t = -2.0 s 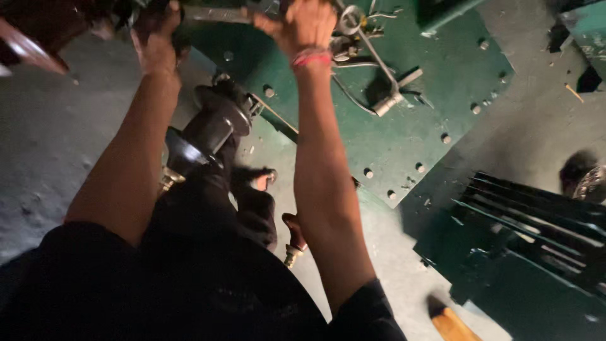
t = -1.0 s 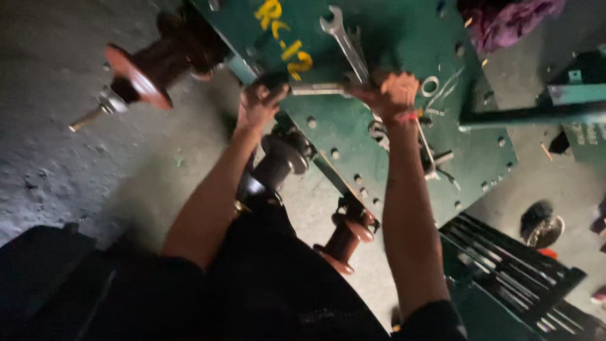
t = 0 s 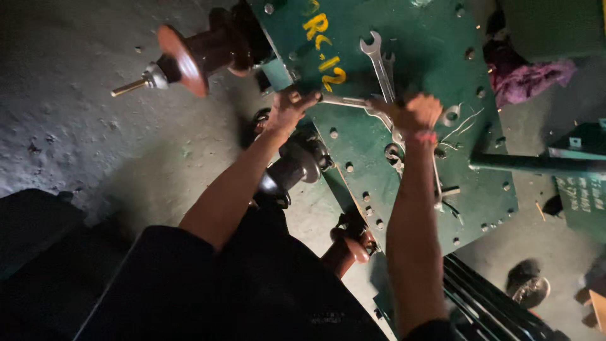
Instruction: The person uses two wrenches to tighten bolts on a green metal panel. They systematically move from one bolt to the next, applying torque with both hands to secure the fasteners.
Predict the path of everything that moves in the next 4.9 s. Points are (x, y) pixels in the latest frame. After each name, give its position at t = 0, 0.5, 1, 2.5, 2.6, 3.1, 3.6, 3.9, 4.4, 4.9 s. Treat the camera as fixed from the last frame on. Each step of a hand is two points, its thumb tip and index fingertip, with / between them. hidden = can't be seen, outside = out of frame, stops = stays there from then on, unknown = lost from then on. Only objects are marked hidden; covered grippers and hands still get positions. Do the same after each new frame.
long double-ended ring wrench: (371, 104) (352, 142) (376, 96) (376, 82) (379, 84) (375, 74) (371, 88) (369, 97) (409, 49) (373, 52)
left hand: (318, 97)/(316, 95) (316, 95)/(308, 96) (320, 101)/(318, 93) (313, 102)/(313, 102) (317, 105)/(314, 104) (310, 95)/(307, 90) (289, 76)/(289, 76) (309, 99)/(305, 97) (267, 116)/(267, 111) (249, 142)/(243, 134)
right hand: (365, 105)/(394, 106) (354, 144)/(369, 166) (372, 93)/(403, 90) (368, 88)/(398, 76) (369, 88)/(395, 73) (368, 75)/(397, 57) unknown

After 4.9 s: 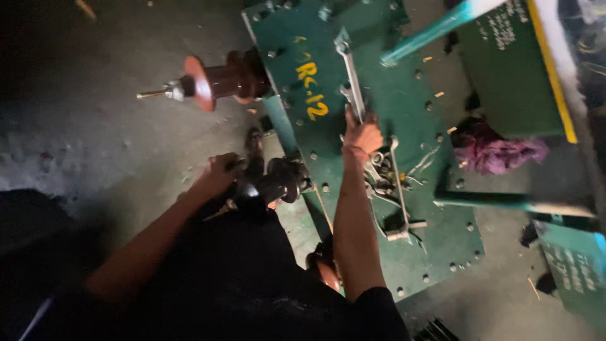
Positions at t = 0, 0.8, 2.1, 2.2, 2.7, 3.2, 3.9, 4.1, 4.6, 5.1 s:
long double-ended ring wrench: (358, 104) (401, 135) (349, 155) (338, 155) (346, 150) (344, 150) (364, 148) (375, 135) (383, 97) (347, 170)
silver open-ended wrench: hidden (294, 147) (308, 154) (307, 155) (311, 152) (311, 150) (308, 152) (312, 153) (310, 153) (304, 154)
left hand: (243, 166)/(239, 160) (295, 112)/(294, 117) (311, 116)/(314, 123) (313, 117)/(315, 123) (311, 115)/(312, 121) (312, 114)/(312, 116) (314, 116)/(316, 120) (317, 120)/(316, 123) (319, 116)/(317, 120) (310, 119)/(311, 123)
right hand: (345, 103)/(366, 115) (385, 133)/(391, 149) (345, 157)/(345, 160) (342, 159)/(347, 167) (349, 146)/(349, 165) (347, 144)/(349, 165) (365, 148)/(364, 167) (368, 130)/(378, 145) (366, 107)/(386, 96) (341, 172)/(340, 175)

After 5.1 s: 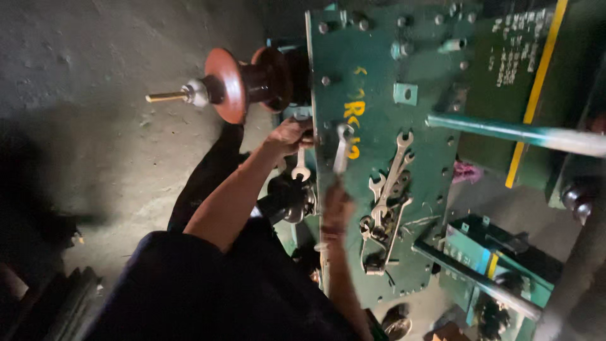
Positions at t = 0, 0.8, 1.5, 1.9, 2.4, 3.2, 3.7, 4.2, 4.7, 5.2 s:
long double-ended ring wrench: (338, 180) (316, 179) (359, 187) (349, 191) (357, 194) (384, 141) (364, 155) (369, 141) (365, 146) (372, 136)
silver open-ended wrench: (301, 153) (307, 154) (276, 155) (267, 159) (272, 131) (281, 148) (285, 148) hidden hidden hidden
left hand: (317, 118)/(318, 124) (317, 122)/(320, 116) (302, 126)/(307, 129) (293, 130)/(298, 131) (302, 121)/(309, 117) (306, 129)/(309, 123) (308, 112)/(310, 126) (325, 119)/(310, 123) (326, 117)/(316, 120) (329, 115)/(319, 119)
right hand: (332, 182)/(330, 182) (315, 181)/(317, 184) (364, 186)/(350, 204) (354, 190)/(343, 210) (362, 189)/(352, 200) (360, 136)/(382, 143) (350, 149)/(369, 154) (360, 138)/(373, 142) (349, 145)/(364, 156) (351, 144)/(358, 144)

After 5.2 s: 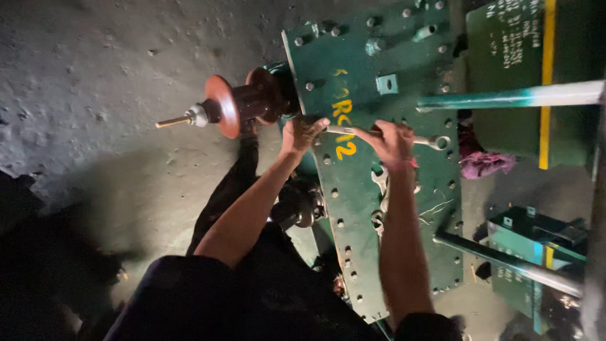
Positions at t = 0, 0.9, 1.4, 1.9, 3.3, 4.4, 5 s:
long double-ended ring wrench: (375, 135) (360, 152) (360, 149) (362, 144) (362, 136) (323, 162) (365, 130)
left hand: (328, 122)/(320, 128) (321, 125)/(316, 127) (318, 123)/(312, 125) (317, 121)/(305, 127) (316, 119)/(311, 121) (310, 102)/(306, 103) (321, 114)/(318, 114)
right hand: (356, 147)/(362, 145) (343, 147)/(346, 148) (349, 142)/(347, 136) (338, 139)/(355, 140) (348, 138)/(366, 142) (311, 162)/(329, 177) (350, 125)/(380, 135)

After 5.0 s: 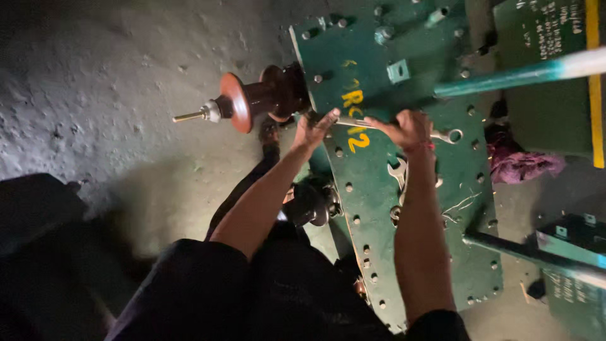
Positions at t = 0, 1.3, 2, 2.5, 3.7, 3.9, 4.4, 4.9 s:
long double-ended ring wrench: (383, 127) (389, 115) (387, 115) (417, 115) (325, 206) (320, 209) (314, 213) (308, 207)
silver open-ended wrench: hidden hidden hidden (295, 131) (320, 150) (317, 149) (310, 148) (310, 146)
left hand: (337, 112)/(334, 114) (338, 106)/(334, 115) (342, 79)/(337, 83) (311, 91)/(315, 96) (318, 98)/(321, 84) (341, 106)/(342, 96) (335, 111)/(334, 108) (327, 109)/(326, 110)
right hand: (368, 123)/(400, 132) (372, 117)/(408, 119) (372, 110)/(394, 114) (404, 117)/(427, 124) (324, 199)/(325, 207) (322, 201)/(322, 208) (317, 205)/(313, 224) (309, 201)/(310, 214)

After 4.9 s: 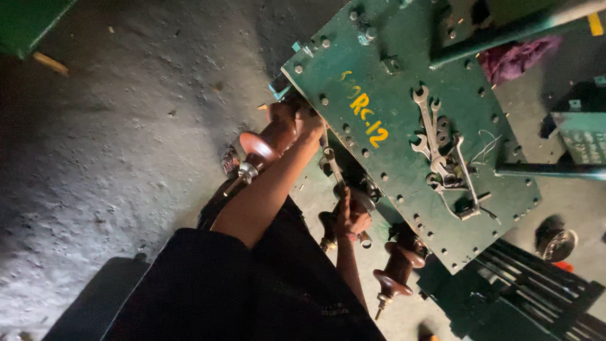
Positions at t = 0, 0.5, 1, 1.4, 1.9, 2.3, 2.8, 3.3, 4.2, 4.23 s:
long double-ended ring wrench: (346, 194) (337, 183) (308, 158) (325, 164) (337, 162) (332, 161) (369, 135) (373, 133) (350, 163) (352, 164)
left hand: (326, 103)/(326, 103) (319, 106)/(321, 94) (311, 103)/(316, 99) (316, 115)/(317, 113) (317, 111)/(320, 106) (317, 124)/(316, 111) (314, 106)/(314, 99) (317, 108)/(313, 99) (320, 108)/(319, 98) (322, 107)/(320, 97)
right hand: (345, 190)/(349, 199) (325, 184)/(336, 187) (302, 160)/(303, 161) (317, 167)/(321, 167) (327, 163)/(333, 154) (324, 167)/(333, 167) (362, 132)/(375, 139) (363, 128)/(377, 135) (334, 163)/(338, 153) (335, 162)/(338, 154)

